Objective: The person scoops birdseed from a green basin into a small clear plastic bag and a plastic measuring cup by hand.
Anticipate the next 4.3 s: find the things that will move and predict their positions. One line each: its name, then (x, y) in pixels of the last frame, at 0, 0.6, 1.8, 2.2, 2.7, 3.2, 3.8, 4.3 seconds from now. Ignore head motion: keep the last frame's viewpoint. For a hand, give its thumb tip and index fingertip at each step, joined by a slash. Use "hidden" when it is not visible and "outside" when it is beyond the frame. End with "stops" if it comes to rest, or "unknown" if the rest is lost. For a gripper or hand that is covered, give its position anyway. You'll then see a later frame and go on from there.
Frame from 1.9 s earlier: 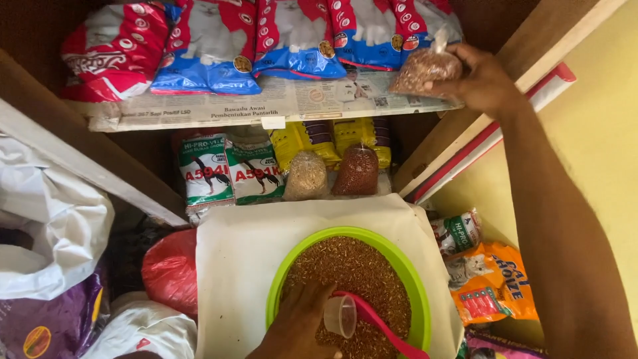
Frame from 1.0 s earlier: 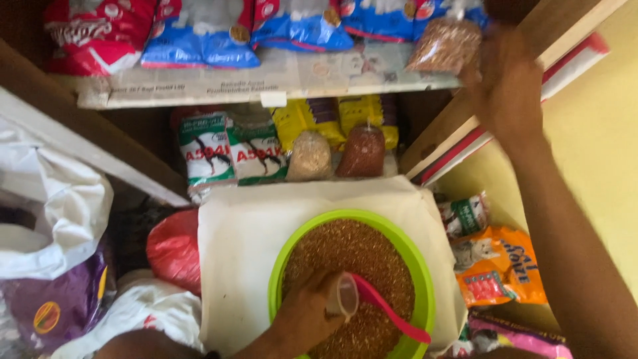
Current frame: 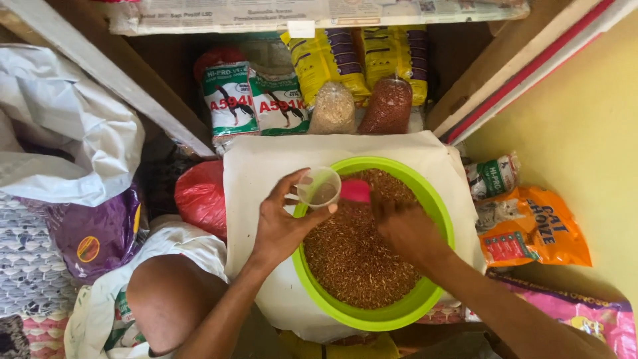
clear plastic measuring cup: (319, 187) (348, 214) (353, 219) stops
pink plastic scoop: (361, 193) (395, 216) (394, 190) (391, 205) (394, 196) (386, 193) (398, 193) (387, 201)
left hand: (335, 210)/(305, 170) (351, 237)/(337, 193) (357, 243)/(344, 200) stops
right hand: (393, 218)/(387, 216) (416, 233)/(418, 231) (423, 219)/(419, 201) (419, 228)/(409, 219) (424, 223)/(420, 211) (414, 222)/(412, 202) (432, 213)/(423, 209) (421, 229)/(417, 215)

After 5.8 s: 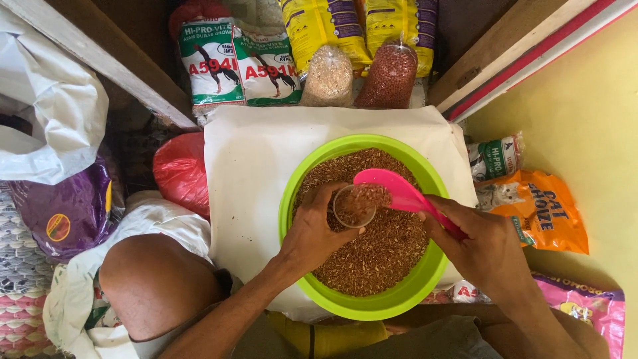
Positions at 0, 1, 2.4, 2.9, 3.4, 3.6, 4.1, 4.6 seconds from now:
pink plastic scoop: (399, 194) (408, 177) (400, 194) (400, 189) (397, 190) (398, 183) (407, 178) (396, 193)
right hand: (428, 221)/(426, 204) (432, 203)/(432, 192) (424, 215)/(417, 205) (426, 219)/(423, 202) (423, 216)/(423, 195) (422, 203)/(421, 191) (435, 201)/(432, 194) (422, 223)/(421, 206)

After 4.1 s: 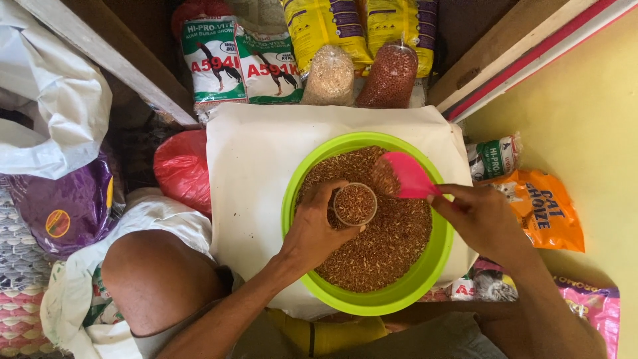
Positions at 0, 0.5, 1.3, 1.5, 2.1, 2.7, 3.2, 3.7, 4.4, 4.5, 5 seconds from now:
pink plastic scoop: (407, 178) (397, 193) (395, 209) (407, 187) (398, 192) (386, 202) (385, 195) (398, 191) (376, 210) (387, 198) (390, 194)
right hand: (434, 201)/(431, 195) (422, 223)/(421, 206) (415, 227)/(407, 221) (433, 209)/(428, 199) (426, 220)/(427, 200) (410, 227)/(408, 204) (406, 223)/(406, 203) (420, 219)/(423, 201) (402, 237)/(401, 219) (410, 224)/(410, 201) (412, 222)/(414, 203)

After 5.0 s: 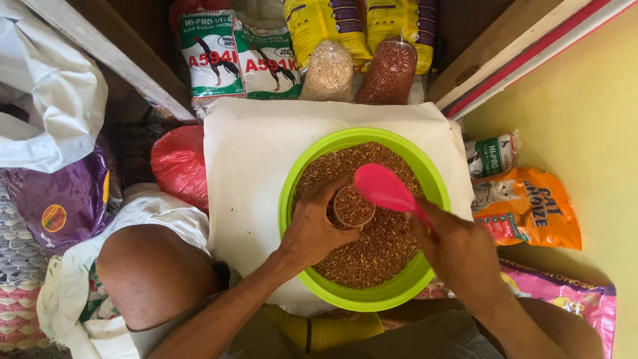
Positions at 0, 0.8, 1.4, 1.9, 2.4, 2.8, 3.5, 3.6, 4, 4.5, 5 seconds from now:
clear plastic measuring cup: (353, 205) (357, 220) (360, 235) (365, 235) stops
pink plastic scoop: (389, 190) (389, 215) (392, 212) (407, 217) stops
small open clear plastic bag: hidden hidden hidden hidden hidden hidden (302, 311) (304, 312) (317, 291) (334, 262) (355, 225)
left hand: (359, 232)/(347, 176) (363, 246)/(358, 196) (367, 267)/(362, 208) (355, 299)/(344, 307) (206, 180)/(209, 194) (165, 187)/(169, 196) (213, 236)/(215, 241) (218, 242)/(219, 246) outside outside (342, 223)/(328, 227)
right hand: (410, 219)/(413, 200) (407, 238)/(407, 231) (403, 223)/(409, 211) unknown

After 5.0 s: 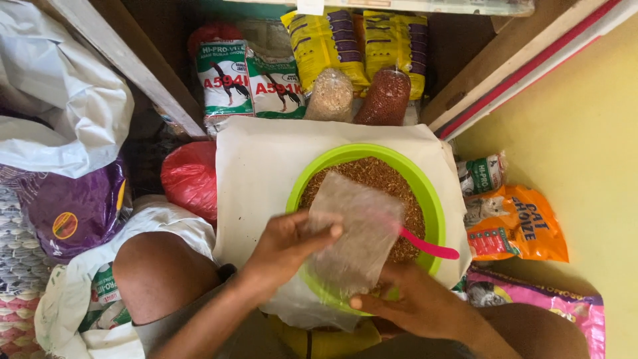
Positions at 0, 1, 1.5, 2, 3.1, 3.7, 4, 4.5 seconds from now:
clear plastic measuring cup: (361, 240) (361, 240) (361, 240) (361, 240) (361, 240) (361, 240) (357, 238) (308, 215)
small open clear plastic bag: (352, 236) (345, 203) (347, 180) (341, 188) (322, 184) (274, 200) (285, 206) (288, 210)
left hand: (340, 234)/(327, 238) (311, 182)/(311, 178) (328, 200)/(326, 188) (325, 204)/(322, 203) (312, 205)/(300, 194) (262, 199)/(254, 200) (283, 211)/(270, 209) (292, 214)/(271, 216)
right hand: (359, 291)/(364, 281) (375, 219)/(389, 226) (384, 193)/(388, 171) (381, 191)/(370, 185) (346, 187)/(343, 176) (373, 277)/(355, 228) (373, 272)/(354, 228) (337, 256)/(322, 202)

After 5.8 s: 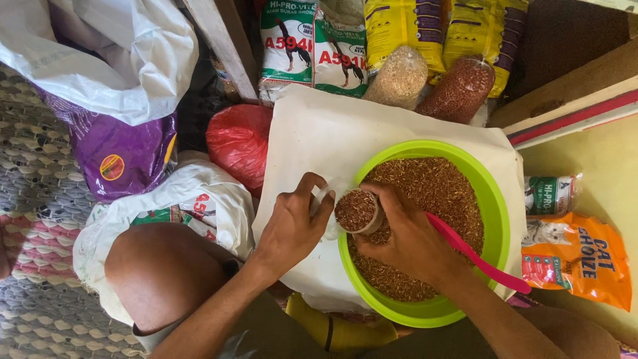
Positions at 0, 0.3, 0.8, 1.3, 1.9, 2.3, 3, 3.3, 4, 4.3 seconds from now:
clear plastic measuring cup: (359, 211) (356, 212) (353, 211) (353, 211) (351, 211) (350, 211) stops
left hand: (327, 197)/(327, 194) (326, 194)/(326, 194) (323, 195)/(325, 194) (327, 196)/(324, 195) (322, 196)/(318, 202) stops
right hand: (355, 241)/(362, 184) (354, 240)/(357, 184) (354, 240)/(352, 182) (354, 240)/(351, 181) (355, 241)/(352, 182) (354, 242)/(351, 185) stops

